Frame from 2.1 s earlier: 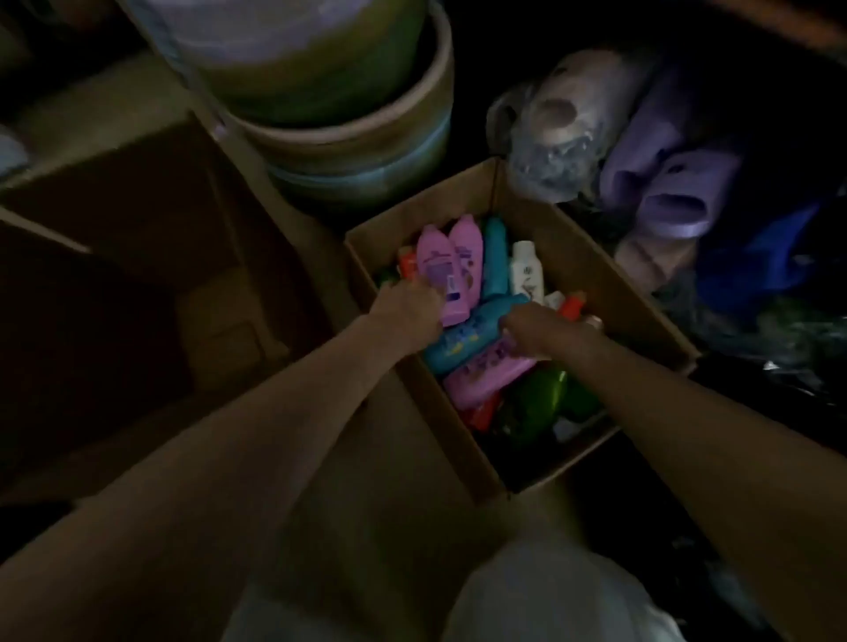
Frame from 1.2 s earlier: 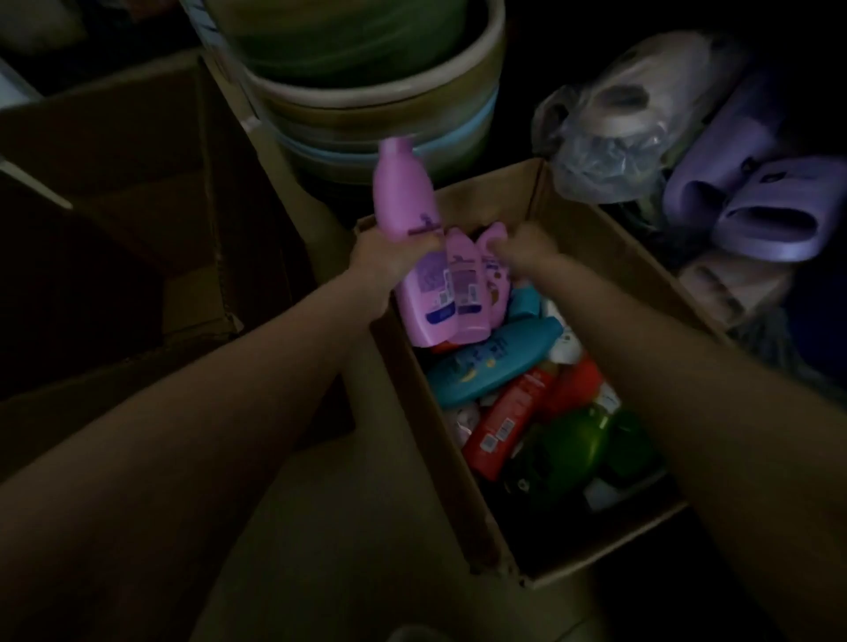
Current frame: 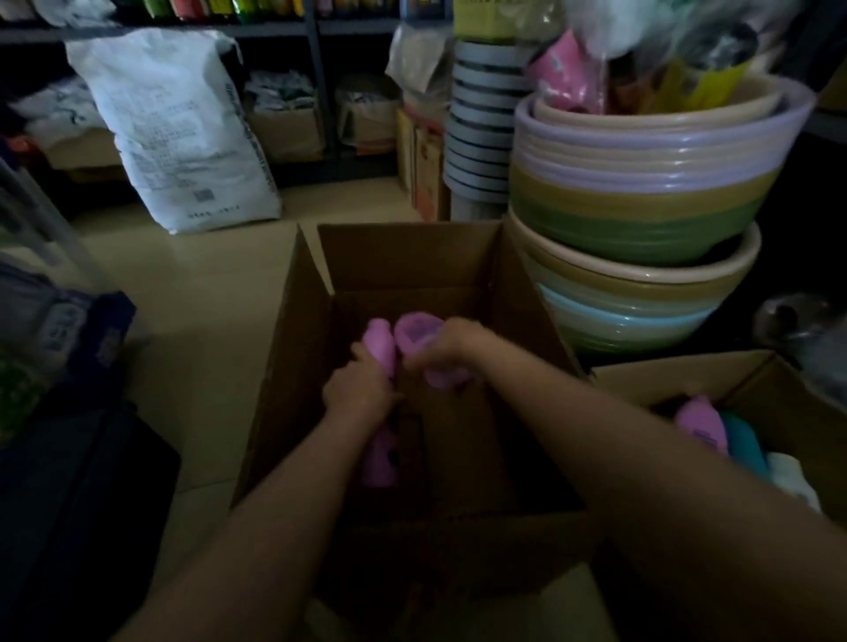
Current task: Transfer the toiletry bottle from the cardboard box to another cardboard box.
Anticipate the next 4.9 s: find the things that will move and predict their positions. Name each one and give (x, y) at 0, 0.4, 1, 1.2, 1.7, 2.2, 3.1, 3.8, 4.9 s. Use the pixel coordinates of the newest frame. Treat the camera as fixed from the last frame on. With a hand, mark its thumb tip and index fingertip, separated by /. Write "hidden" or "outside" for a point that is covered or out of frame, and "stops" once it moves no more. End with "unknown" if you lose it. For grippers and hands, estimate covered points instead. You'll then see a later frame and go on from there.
pink shampoo bottle: (379, 404) (402, 457) (418, 459) stops
pink shampoo bottle: (430, 347) (434, 429) (495, 453) stops
blue shampoo bottle: (746, 560) (746, 560) (746, 560) (746, 560) (746, 560) (723, 558) (706, 489) (372, 337) (361, 457)
large green shampoo bottle: outside outside outside outside outside outside (836, 502) (457, 334) (464, 435)
left hand: (401, 390)/(352, 347) (417, 440)/(382, 393) (516, 288)/(493, 258) (749, 283)/(723, 242) outside (749, 579)/(723, 536) (792, 539)/(718, 480) (423, 349)/(362, 304) (831, 549)/(805, 484)
right hand: (402, 366)/(433, 342) (425, 451)/(438, 409) (528, 297)/(516, 289) (761, 292)/(748, 289) outside outside (835, 477)/(816, 451) (444, 326)/(463, 283) (805, 567)/(779, 541)

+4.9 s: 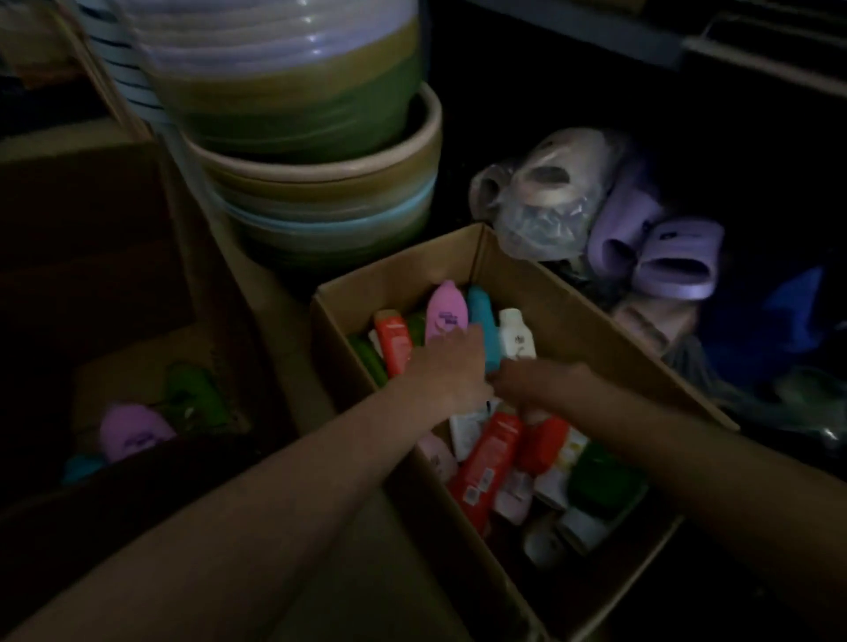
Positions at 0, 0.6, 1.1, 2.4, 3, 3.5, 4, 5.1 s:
red bottle with gold cap: (484, 467) (469, 394) (452, 377) outside (81, 406) (83, 419) (84, 431) (84, 431)
red bottle with gold cap: (543, 443) (543, 443) (530, 412) outside (133, 360) (137, 360) stops
white bottle with gold label: (561, 466) (561, 466) (561, 466) outside (123, 434) (159, 445) stops
white bottle with floral print: (516, 336) (516, 336) (516, 336) (516, 336) (516, 336) (516, 336) (521, 362) (419, 322)
left hand: (490, 380)/(476, 332) (501, 392)/(487, 368) (478, 392)/(459, 377) outside (74, 409)/(77, 399) (226, 180)/(225, 163) (454, 344)/(441, 326) (441, 310)/(414, 312)
right hand: (496, 398)/(487, 384) (500, 387)/(479, 336) (514, 389)/(560, 374) outside (96, 380)/(119, 367) (245, 156)/(232, 172) (482, 384)/(516, 360) (468, 346)/(487, 343)

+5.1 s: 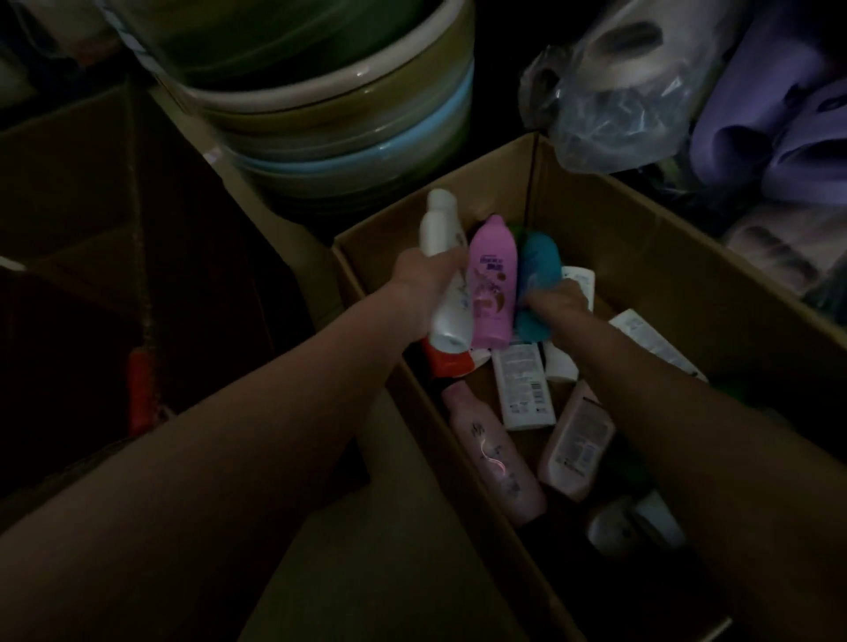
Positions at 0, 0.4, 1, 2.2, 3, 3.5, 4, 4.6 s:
white bottle with floral print: (446, 271) outside (93, 370) hidden hidden hidden (146, 341) (146, 341)
teal shampoo bottle: (537, 282) (425, 101) (142, 369) hidden hidden hidden (165, 380) (165, 380)
pale pink bottle: (578, 441) (578, 441) hidden (581, 427) (455, 303) (459, 303) (446, 288) hidden
small white conditioner bottle: (574, 298) (574, 298) (574, 298) (574, 298) (562, 296) (524, 340) (523, 344) hidden
small white conditioner bottle: (523, 384) (523, 384) (523, 384) (523, 384) (523, 384) (523, 384) (541, 407) hidden
left hand: (471, 253)/(443, 259) outside (33, 369)/(38, 375) (494, 305)/(484, 308) (480, 289)/(440, 290) (483, 286)/(439, 289) (484, 273)/(433, 266) outside
right hand: (518, 295)/(544, 289) (394, 94)/(383, 83) (66, 367)/(84, 379) (548, 378)/(600, 366) (535, 322)/(578, 298) (488, 356)/(510, 359) (490, 354)/(534, 329) outside

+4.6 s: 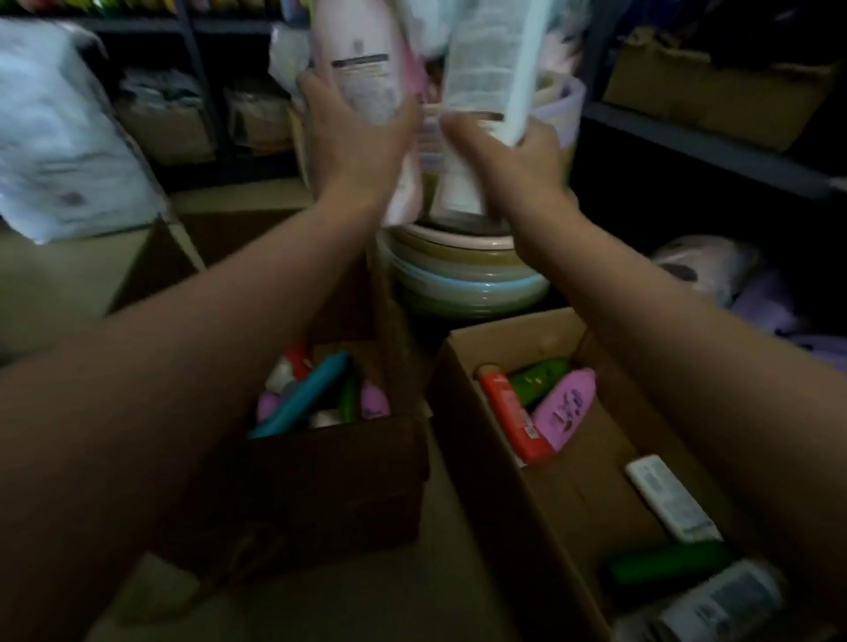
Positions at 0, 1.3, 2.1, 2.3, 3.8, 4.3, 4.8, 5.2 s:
pale pink bottle: (368, 99) hidden hidden hidden hidden hidden hidden (248, 422)
dark green bottle with blue label: (666, 567) (666, 567) (653, 556) (565, 454) (563, 445) (557, 428) (469, 153) (216, 273)
large white Roclen bottle: (721, 604) (721, 604) (721, 604) (721, 604) hidden (667, 608) (552, 263) (260, 232)
small white conditioner bottle: (672, 499) (672, 499) (672, 499) (672, 499) hidden hidden (575, 234) (313, 206)
left hand: (414, 83)/(323, 58) (472, 279)/(474, 237) (583, 495)/(589, 443) (637, 478)/(597, 425) (635, 456)/(590, 419) (624, 441)/(582, 406) (513, 155)/(442, 96) (252, 257)/(166, 217)
right hand: (436, 127)/(450, 136) (537, 249)/(519, 258) (599, 529)/(593, 512) (591, 431)/(590, 420) unknown

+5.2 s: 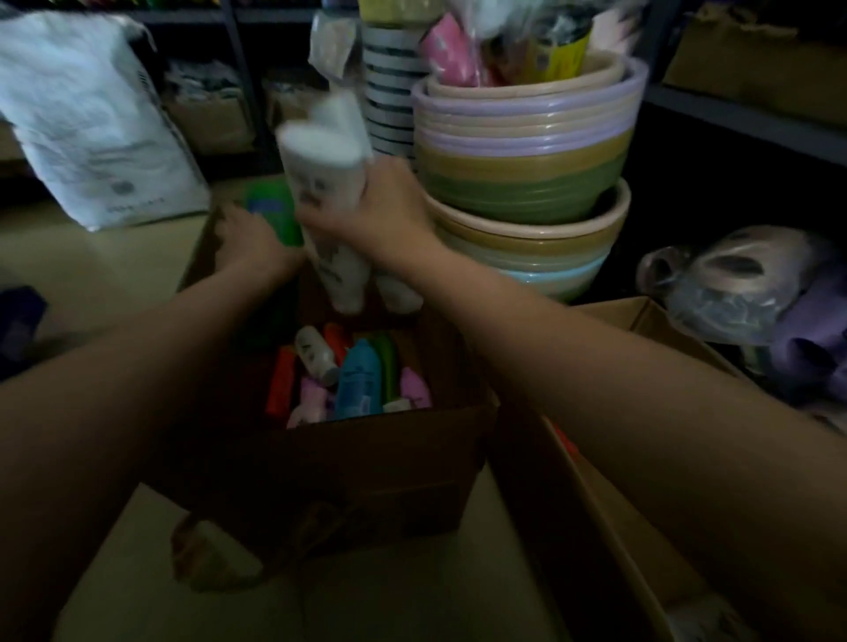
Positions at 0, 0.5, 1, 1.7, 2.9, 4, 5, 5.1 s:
pink bottle with cartoon label: (626, 392) (626, 392) (626, 392) (626, 392) (632, 406) (363, 362) hidden hidden
dark green bottle with blue label: (271, 258) (292, 409) stops
large white Roclen bottle: (328, 216) (352, 374) stops
small white conditioner bottle: (368, 192) (416, 385) stops
red bottle with gold cap: (584, 407) (584, 407) (584, 407) (584, 407) (582, 370) (316, 387) (304, 356) (304, 356)
left hand: (313, 241)/(231, 202) (361, 273)/(336, 234) (622, 383)/(625, 343) (570, 407)/(574, 362) (577, 397)/(597, 338) (331, 360)/(324, 300) (626, 506)/(654, 479) (627, 508)/(650, 481)
right hand: (292, 207)/(328, 169) (362, 297)/(373, 285) (608, 384)/(621, 355) (547, 437)/(576, 415) (613, 401)/(620, 411) (371, 371)/(384, 352) (675, 567)/(657, 556) (652, 564)/(619, 543)

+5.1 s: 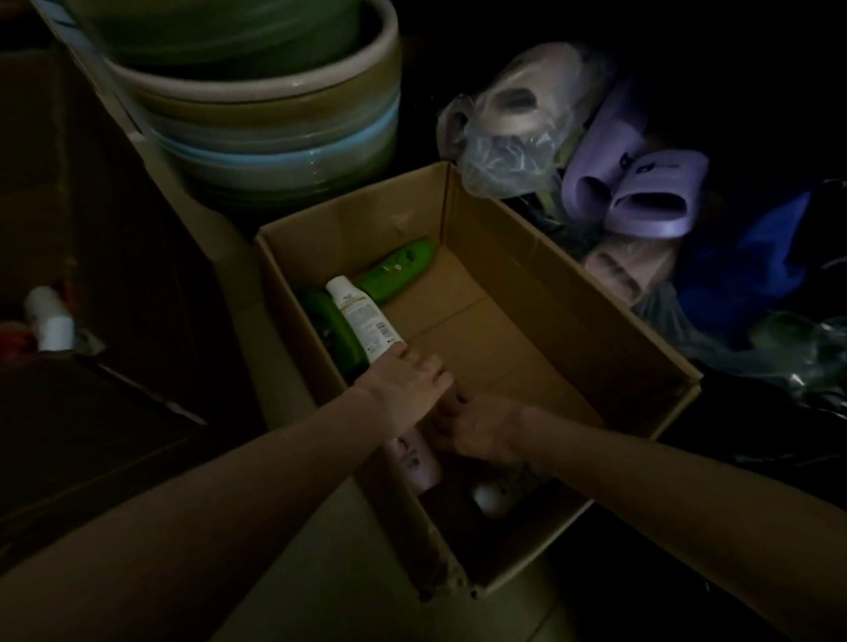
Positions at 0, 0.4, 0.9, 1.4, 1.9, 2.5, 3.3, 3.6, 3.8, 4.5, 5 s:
pale pink bottle: (413, 457) (399, 401) (453, 305) outside (12, 363) stops
small white Pantene bottle: (365, 319) (365, 319) (365, 319) (365, 319) (365, 319) (368, 306) (421, 371) (421, 371) (419, 368) (387, 252) outside
small green shampoo bottle: (396, 270) (396, 270) (396, 270) (396, 270) (396, 270) (396, 270) (414, 261) (450, 316) (457, 331) (466, 209) outside
left hand: (418, 401)/(443, 365) (394, 362)/(395, 313) (416, 284)/(396, 273) outside outside (350, 319)/(356, 265) (366, 322)/(370, 277) (403, 354)/(412, 306) (413, 380)/(432, 346) (387, 252)/(403, 206) outside
right hand: (460, 441)/(435, 430) (384, 417)/(390, 382) (426, 324)/(464, 274) (204, 25)/(199, 41) (128, 103)/(147, 79) (381, 341)/(399, 316) (387, 305)/(377, 273) (459, 362)/(430, 345) (453, 337)/(463, 303) (443, 244)/(491, 212) outside

